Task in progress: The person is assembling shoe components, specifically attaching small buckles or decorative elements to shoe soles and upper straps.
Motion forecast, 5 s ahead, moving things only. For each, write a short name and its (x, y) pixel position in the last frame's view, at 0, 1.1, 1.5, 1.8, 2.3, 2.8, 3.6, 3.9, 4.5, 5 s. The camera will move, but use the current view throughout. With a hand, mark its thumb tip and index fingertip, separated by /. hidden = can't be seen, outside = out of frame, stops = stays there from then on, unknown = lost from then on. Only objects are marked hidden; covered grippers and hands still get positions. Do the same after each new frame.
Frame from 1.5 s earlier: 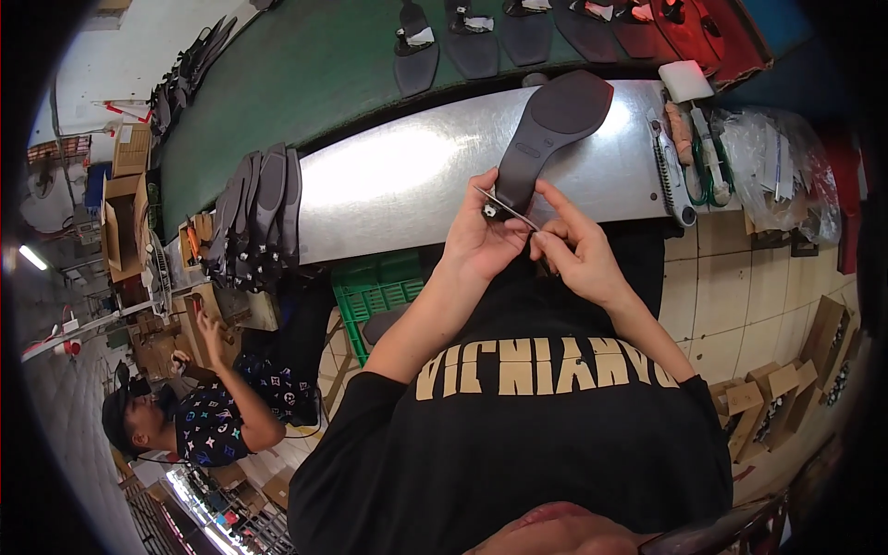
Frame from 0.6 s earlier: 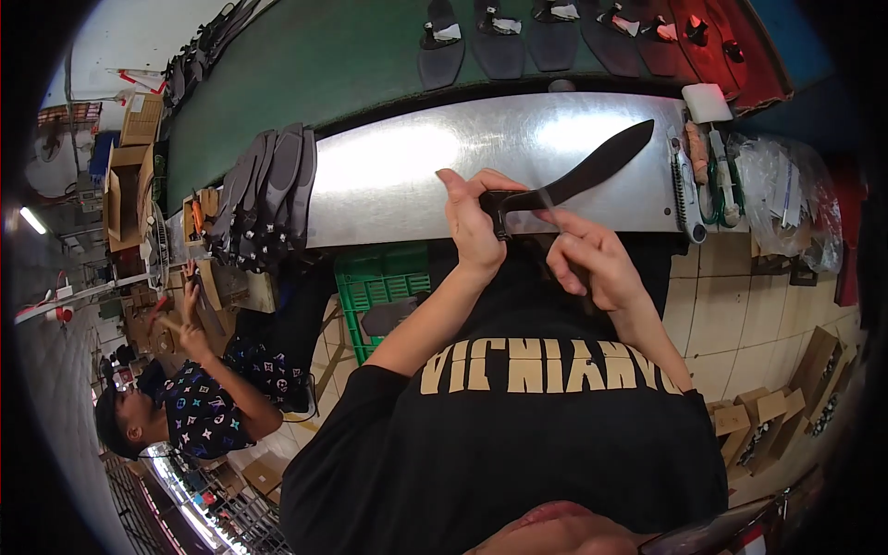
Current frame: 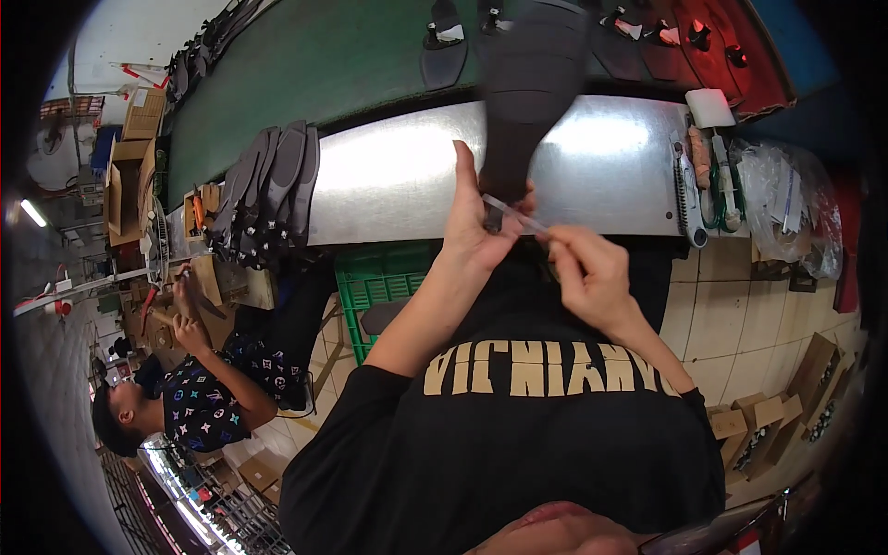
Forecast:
black heeled shoe sole: (524, 111) (520, 150) (530, 157) (461, 159) (462, 162) (285, 132) hidden hidden hidden hidden
black heeled shoe sole: (444, 49) (444, 49) (444, 49) (444, 49) (444, 49) (444, 49) (421, 61) (421, 58) (527, 174) (578, 205)
thin metal file with wooden handle: (544, 233) (540, 217) (596, 184) (577, 247) (564, 219) (587, 200) (625, 139) (638, 142) (645, 156) (645, 156)
left hand: (447, 151)/(504, 169) (488, 158)/(541, 171) (538, 202)/(553, 175) (531, 215)/(520, 158) (541, 228)/(526, 167) (304, 182)/(310, 145) (397, 44)/(386, 32) (411, 47)/(405, 41) (455, 140)/(457, 119) (510, 208)/(514, 174)
right hand: (554, 251)/(548, 241) (536, 237)/(533, 193) (575, 211)/(570, 183) (576, 233)/(564, 188) (566, 230)/(547, 199) (591, 195)/(571, 172) (614, 153)/(610, 130) (624, 161)/(623, 128) (593, 172)/(598, 164) (595, 251)/(622, 227)

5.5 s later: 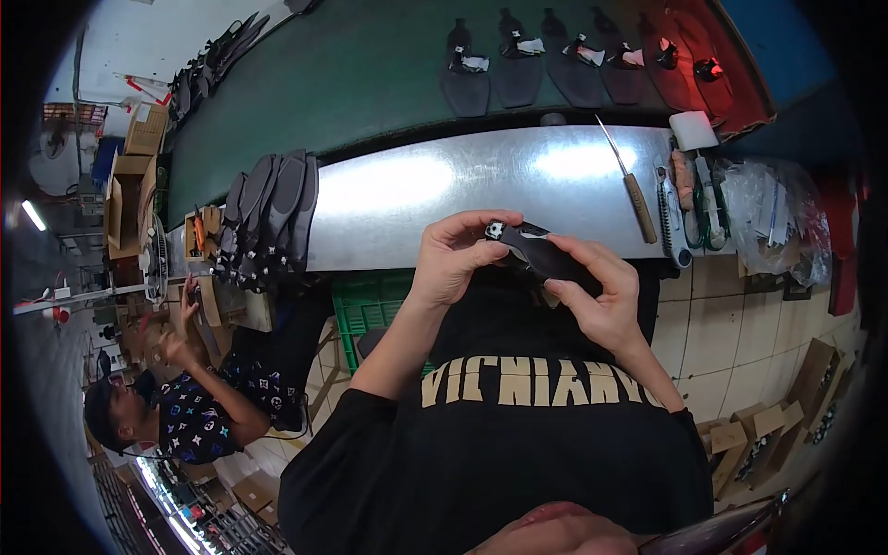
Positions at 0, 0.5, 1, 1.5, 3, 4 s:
black heeled shoe sole: (544, 255) (546, 260) (553, 272) (555, 275) (550, 277) (537, 255)
left hand: (503, 250)/(506, 216) (506, 258)/(512, 226) (498, 272)/(514, 242) (499, 267)/(523, 238) (505, 255)/(522, 238) (480, 252)/(482, 246)
right hand: (554, 284)/(557, 240) (556, 286)/(552, 243) (553, 287)/(550, 246) (547, 286)/(546, 248) (549, 275)/(554, 266) (551, 245)/(554, 229)

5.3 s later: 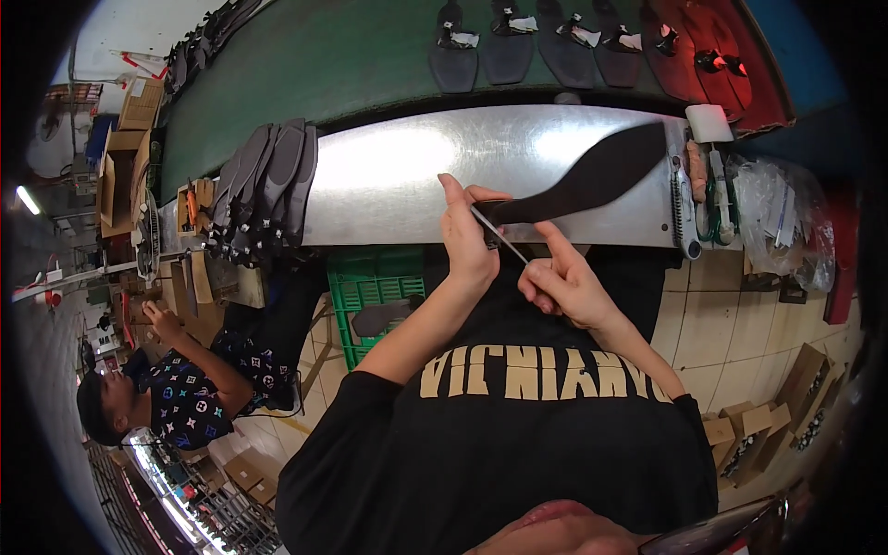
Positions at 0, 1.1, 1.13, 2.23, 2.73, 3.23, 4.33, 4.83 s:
black heeled shoe sole: (576, 187) (472, 157) (470, 152) (286, 167) (286, 167) (286, 167) (286, 167) hidden
black heeled shoe sole: (454, 51) (454, 51) (454, 51) (454, 51) (449, 64) (487, 155) (530, 259) (540, 267)
thin metal file with wooden handle: (527, 261) (525, 234) (525, 234) (608, 158) (639, 170) (646, 170) stops
left hand: (443, 182)/(502, 202) (457, 169)/(491, 194) (453, 169)/(492, 195) (270, 116)/(259, 111) (450, 57)/(435, 47) (483, 132)/(488, 109) (482, 257)/(483, 226) (490, 267)/(494, 234)
right hand: (533, 266)/(523, 228) (535, 247)/(537, 243) (534, 248)/(536, 244) (615, 175)/(612, 151) (636, 191)/(641, 153) (613, 207)/(600, 168) (528, 285)/(523, 241) (527, 285)/(520, 242)

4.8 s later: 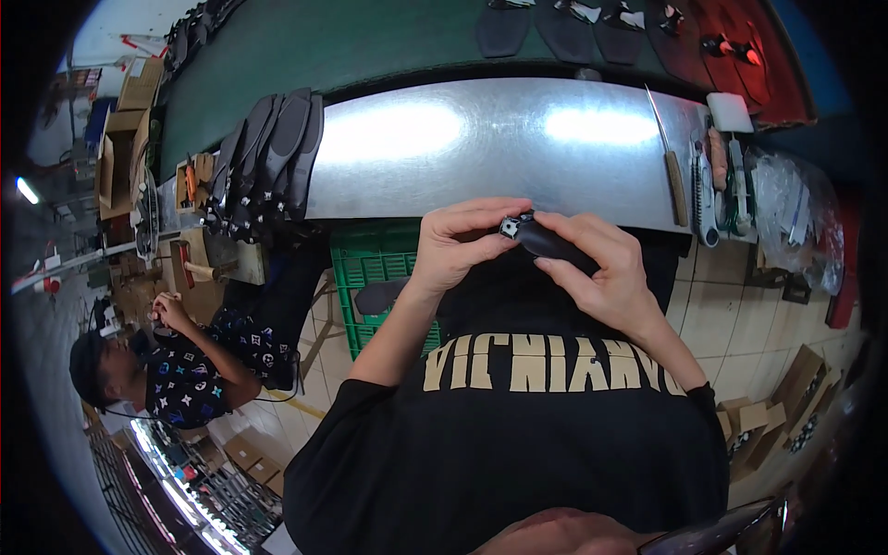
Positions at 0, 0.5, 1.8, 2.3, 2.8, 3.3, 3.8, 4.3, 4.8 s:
black heeled shoe sole: (558, 246) (553, 245) (566, 248) (562, 247) (563, 243) (557, 250) (551, 241) (536, 162) (576, 152)
thin metal file with wooden handle: (670, 155) (670, 155) (670, 155) (670, 155) (670, 155) (670, 155) (670, 155) (648, 161) (556, 225)
left hand: (508, 244)/(515, 208) (496, 240)/(506, 208) (510, 233)/(532, 196) (517, 226)/(535, 192) (516, 216)/(526, 177) (525, 234)/(533, 227) (530, 233)/(528, 227) (471, 188)/(492, 179) (512, 174)/(523, 181)
right hand: (548, 264)/(544, 217) (550, 262)/(552, 219) (554, 250)/(552, 235) (547, 263)/(555, 243) (557, 253)/(559, 233) (557, 248)/(565, 227) (555, 238)/(561, 230) (649, 174)/(656, 149) (560, 234)/(555, 195)

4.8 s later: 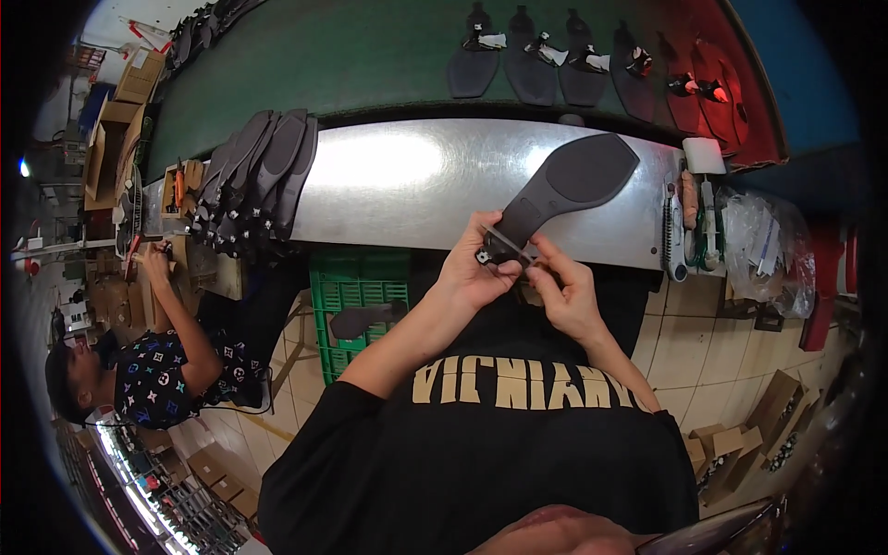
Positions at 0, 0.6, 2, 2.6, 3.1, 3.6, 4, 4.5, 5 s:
black heeled shoe sole: (555, 191) (561, 224) (289, 140) (285, 154) (285, 154) (285, 154) hidden hidden hidden
black heeled shoe sole: (366, 319) (366, 319) (366, 319) (366, 319) (344, 293) (484, 280) (495, 289) (499, 299) (499, 321)
thin metal file with wooden handle: (533, 261) (541, 255) (514, 236) (519, 227) (504, 263) (535, 258) (571, 251) (533, 287) (530, 301)
left hand: (495, 211)/(504, 218) (428, 207)/(488, 229) (231, 170)/(238, 167) (332, 287)/(324, 271) (364, 284)/(352, 279) (484, 211)/(502, 208) (484, 211)/(520, 247) (469, 218)/(527, 252) (479, 256)/(514, 271)
right hand: (536, 269)/(533, 232) (538, 271)/(519, 247) (516, 242)/(513, 243) (521, 241)/(512, 224) (504, 276)/(495, 265) (500, 273)/(501, 271) (565, 260)/(553, 243) (535, 291)/(530, 233) (529, 306)/(522, 263)

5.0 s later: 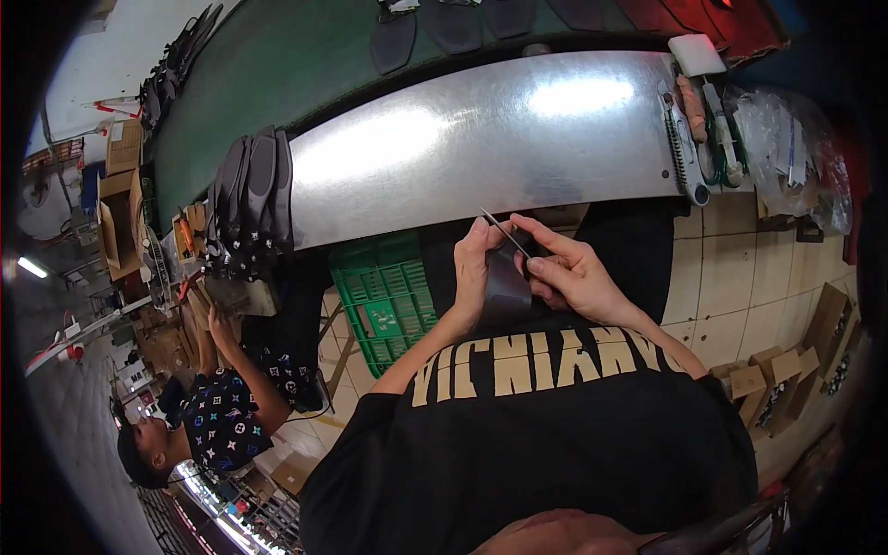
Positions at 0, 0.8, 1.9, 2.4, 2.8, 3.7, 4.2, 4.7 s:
black heeled shoe sole: (505, 287) (500, 291) (522, 272) (513, 264) (517, 265) (523, 266) (506, 273) (517, 294)
thin metal file with wooden handle: (531, 261) (540, 257) (600, 206) (559, 175) (550, 178) (552, 178) (533, 229) (544, 247)
left hand: (470, 223)/(516, 228) (480, 223)/(527, 250) (519, 245)/(538, 248) (503, 211)/(529, 233) (493, 209)/(529, 234) (491, 224)/(530, 241) (469, 218)/(522, 249) (513, 256)/(523, 267)
right hand: (532, 266)/(515, 220) (542, 264)/(521, 227) (601, 175)/(576, 170) (544, 143)/(521, 202) (510, 142)/(505, 202) (511, 155)/(511, 208) (542, 232)/(518, 195) (551, 251)/(523, 217)

